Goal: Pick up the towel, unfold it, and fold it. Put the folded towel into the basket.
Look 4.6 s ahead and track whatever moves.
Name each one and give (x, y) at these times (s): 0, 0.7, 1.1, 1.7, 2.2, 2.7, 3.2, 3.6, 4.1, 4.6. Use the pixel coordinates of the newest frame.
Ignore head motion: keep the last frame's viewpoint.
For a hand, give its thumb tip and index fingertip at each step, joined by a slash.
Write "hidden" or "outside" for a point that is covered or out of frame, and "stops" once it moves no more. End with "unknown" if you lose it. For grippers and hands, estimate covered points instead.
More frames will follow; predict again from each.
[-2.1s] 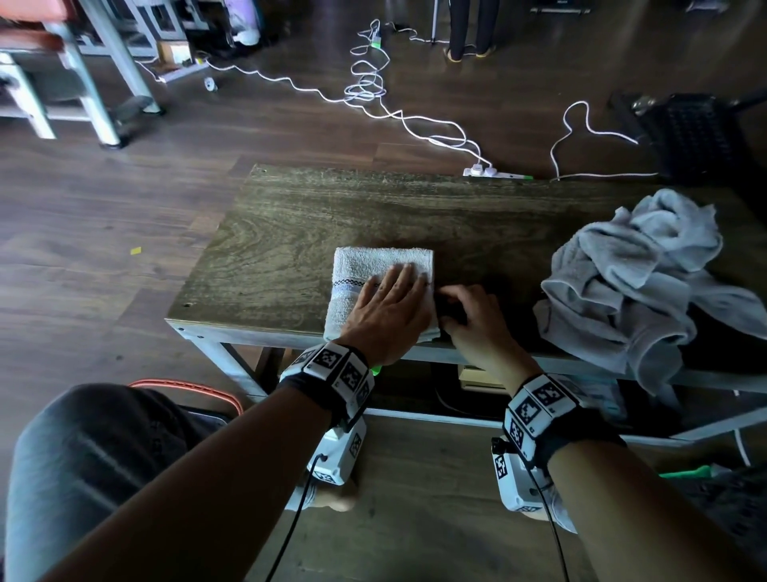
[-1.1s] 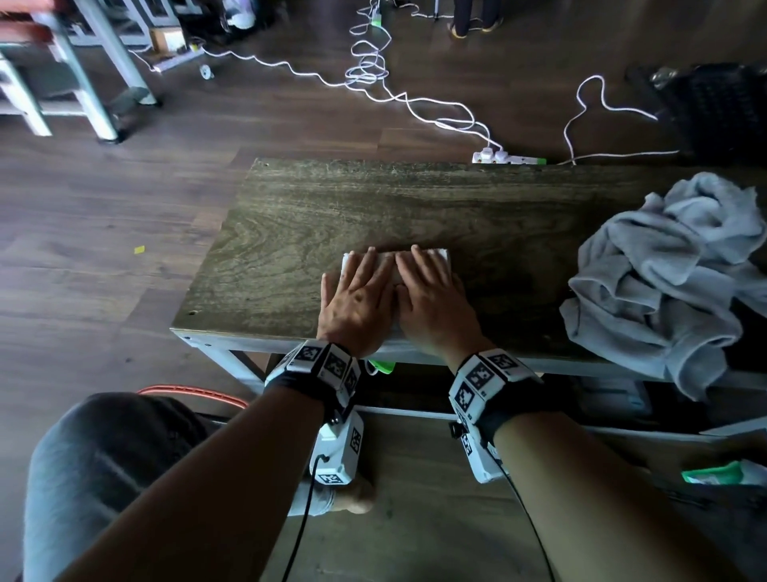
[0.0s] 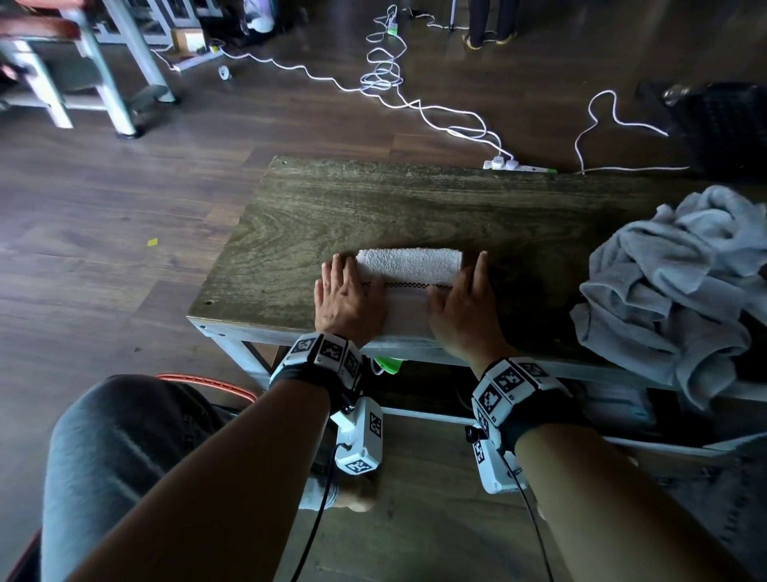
white towel with checkered stripe: (407, 292) (426, 288) (328, 282) (79, 403) (52, 557) (133, 561) (133, 554) (121, 546) hidden hidden
left hand: (381, 277)/(352, 259) (415, 258)/(388, 248) (290, 249)/(248, 232) (21, 400)/outside (31, 579)/(39, 565) (116, 566)/(132, 573) (113, 573)/(125, 581) (92, 513)/(95, 517) (60, 408)/(81, 409) (296, 293)/(311, 305)
right hand: (432, 288)/(463, 269) (460, 314)/(456, 305) (385, 293)/(421, 238) (185, 346)/(178, 302) (100, 502)/(78, 493) (154, 521)/(142, 525) (155, 510)/(152, 500) (119, 469)/(117, 478) (94, 370)/(98, 383) (320, 263)/(321, 274)

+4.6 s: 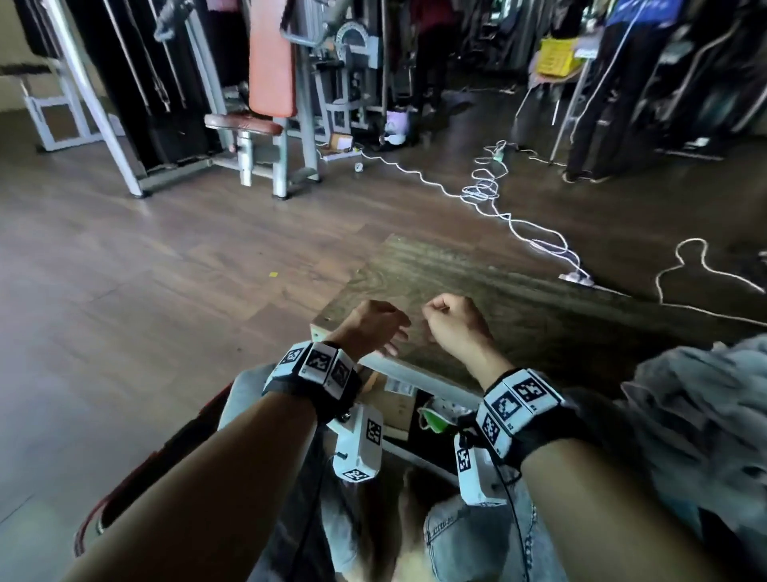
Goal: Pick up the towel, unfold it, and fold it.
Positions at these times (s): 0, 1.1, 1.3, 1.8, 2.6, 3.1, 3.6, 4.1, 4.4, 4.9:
white towel with checkered stripe: (701, 438) (704, 416) (687, 397) (596, 355) (605, 368) (644, 380) (616, 386) (617, 391) (621, 378) (595, 371)
left hand: (403, 320)/(411, 330) (622, 431)/(622, 415) (591, 383)/(579, 376) (524, 304)/(520, 294) (613, 329)/(602, 345) (636, 314)/(639, 334) (619, 334)/(627, 350) (655, 376)/(616, 346) (585, 341)/(591, 339) (584, 327)/(586, 324)
right hand: (424, 306)/(421, 314) (711, 477)/(725, 476) (741, 444)/(757, 434) (681, 382)/(684, 354) (617, 340)/(624, 326) (667, 349)/(684, 317) (622, 384)/(623, 352) (657, 368)/(659, 367) (675, 346)/(678, 353) (614, 365)/(617, 335)

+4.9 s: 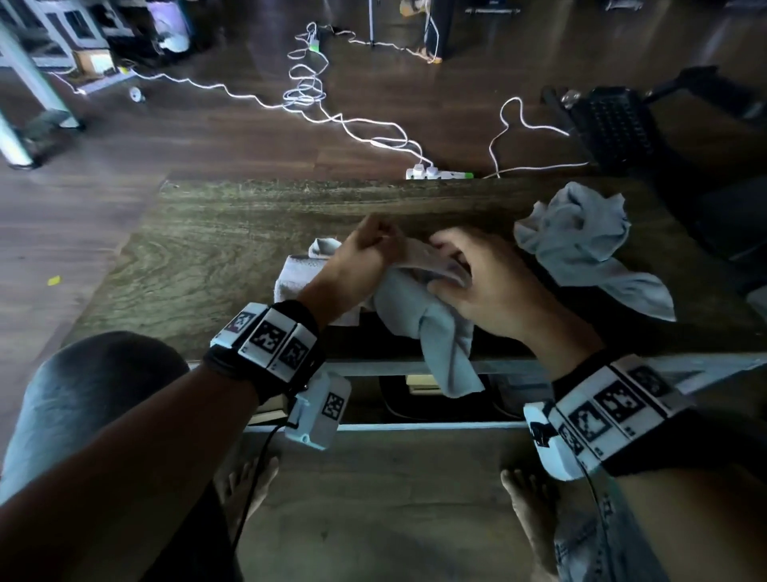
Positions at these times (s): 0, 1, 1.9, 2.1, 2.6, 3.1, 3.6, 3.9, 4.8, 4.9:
white towel with checkered stripe: (405, 302) (401, 282) (397, 295) (394, 274) (384, 285) (388, 278) (405, 277) (405, 268) (434, 297) (431, 299)
left hand: (395, 242)/(396, 237) (369, 233)/(363, 245) (373, 265)/(370, 268) (334, 237)/(337, 232) (362, 243)/(354, 251) (332, 210)/(322, 246) (343, 243)/(347, 244) (326, 224)/(324, 234) (363, 269)/(363, 275) (376, 292)/(383, 290)
right hand: (433, 279)/(429, 240) (422, 216)/(427, 224) (386, 271)/(389, 251) (433, 220)/(438, 232) (389, 241)/(385, 233) (393, 264)/(410, 210) (433, 211)/(429, 212) (462, 200)/(458, 207) (505, 277)/(496, 285) (485, 304)/(478, 313)

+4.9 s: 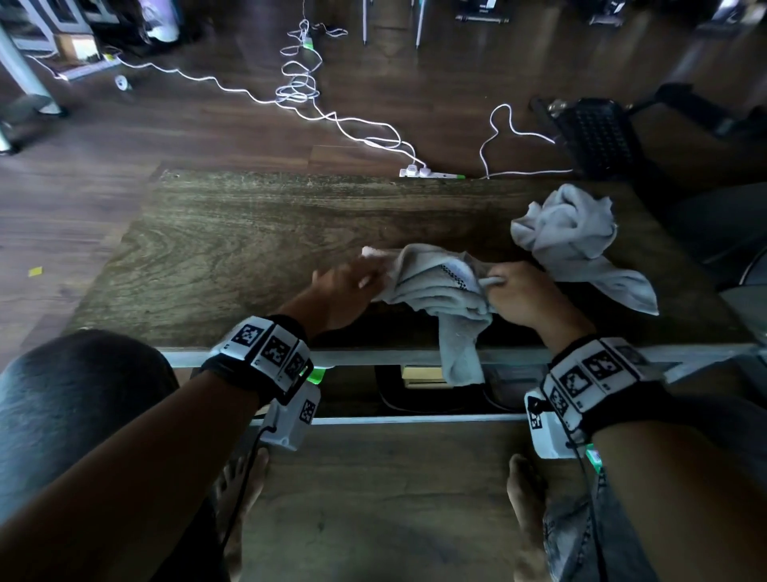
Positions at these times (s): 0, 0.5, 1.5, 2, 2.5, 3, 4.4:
white towel with checkered stripe: (439, 289) (413, 298) (356, 82) (333, 94) (325, 168) (331, 241) (354, 267)
left hand: (387, 281)/(391, 280) (369, 261)/(366, 271) (256, 19)/(259, 29) (228, 13)/(224, 34) (210, 142)/(209, 159) (188, 229)/(179, 253) (276, 167)/(260, 177)
right hand: (489, 294)/(484, 302) (458, 278)/(450, 277) (440, 28)/(444, 40) (437, 51)/(436, 48) (417, 177)/(420, 178) (449, 242)/(453, 256) (416, 184)/(423, 189)

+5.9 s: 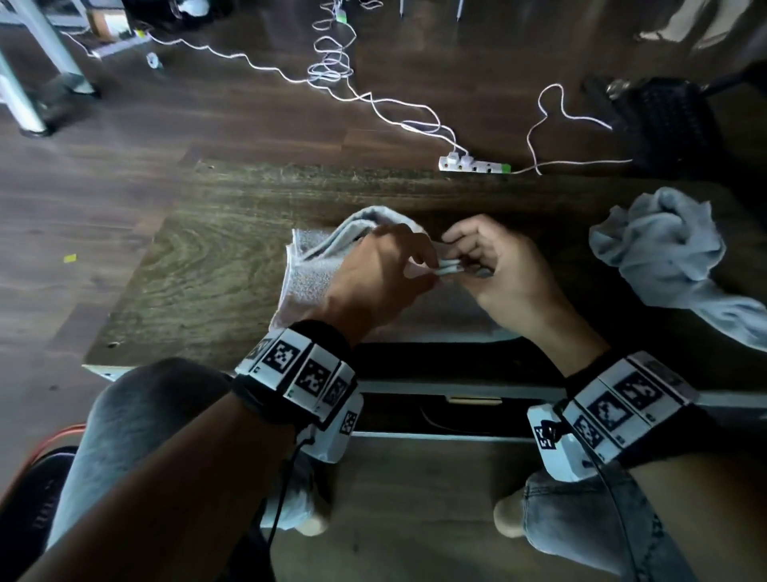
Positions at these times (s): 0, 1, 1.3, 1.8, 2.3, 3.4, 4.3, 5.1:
white towel with checkered stripe: (401, 294) (407, 293) (410, 294) (412, 291) (406, 292) (427, 257) (417, 233) (410, 278)
left hand: (435, 283)/(433, 272) (453, 252)/(450, 249) (446, 252)/(455, 246) (451, 251)/(458, 249) (453, 260)/(443, 250) (287, 200)/(280, 192) (240, 86)/(248, 88) (264, 279)/(272, 284)
right hand: (450, 279)/(446, 244) (453, 270)/(459, 230) (468, 254)/(463, 244) (464, 259)/(463, 247) (455, 262)/(463, 241) (592, 89)/(619, 66) (620, 80)/(617, 70) (569, 269)/(558, 269)

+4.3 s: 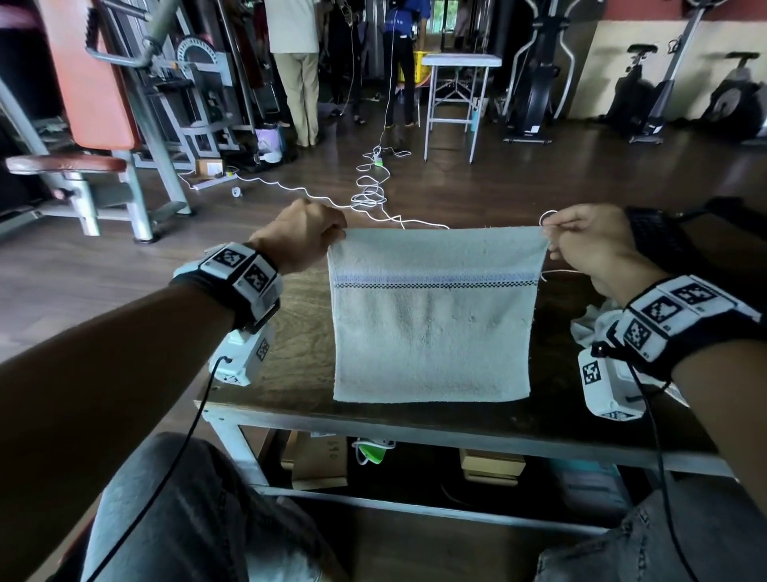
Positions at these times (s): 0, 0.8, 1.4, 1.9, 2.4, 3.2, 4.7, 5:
white towel with checkered stripe: (434, 314) (429, 345) (425, 358) (422, 356) (426, 351) (435, 360) (431, 378) (431, 378)
left hand: (338, 232)/(341, 232) (337, 339)/(342, 341) (342, 323)/(344, 324) (351, 319)/(348, 319) (354, 311)/(346, 310) (362, 366)/(344, 378) (426, 371)/(428, 344) (425, 371)/(416, 342)
right hand: (548, 232)/(545, 227) (539, 342)/(530, 341) (503, 320)/(496, 318) (490, 325)/(483, 325) (509, 317)/(504, 318) (527, 383)/(530, 393) (428, 367)/(428, 344) (434, 369)/(439, 344)

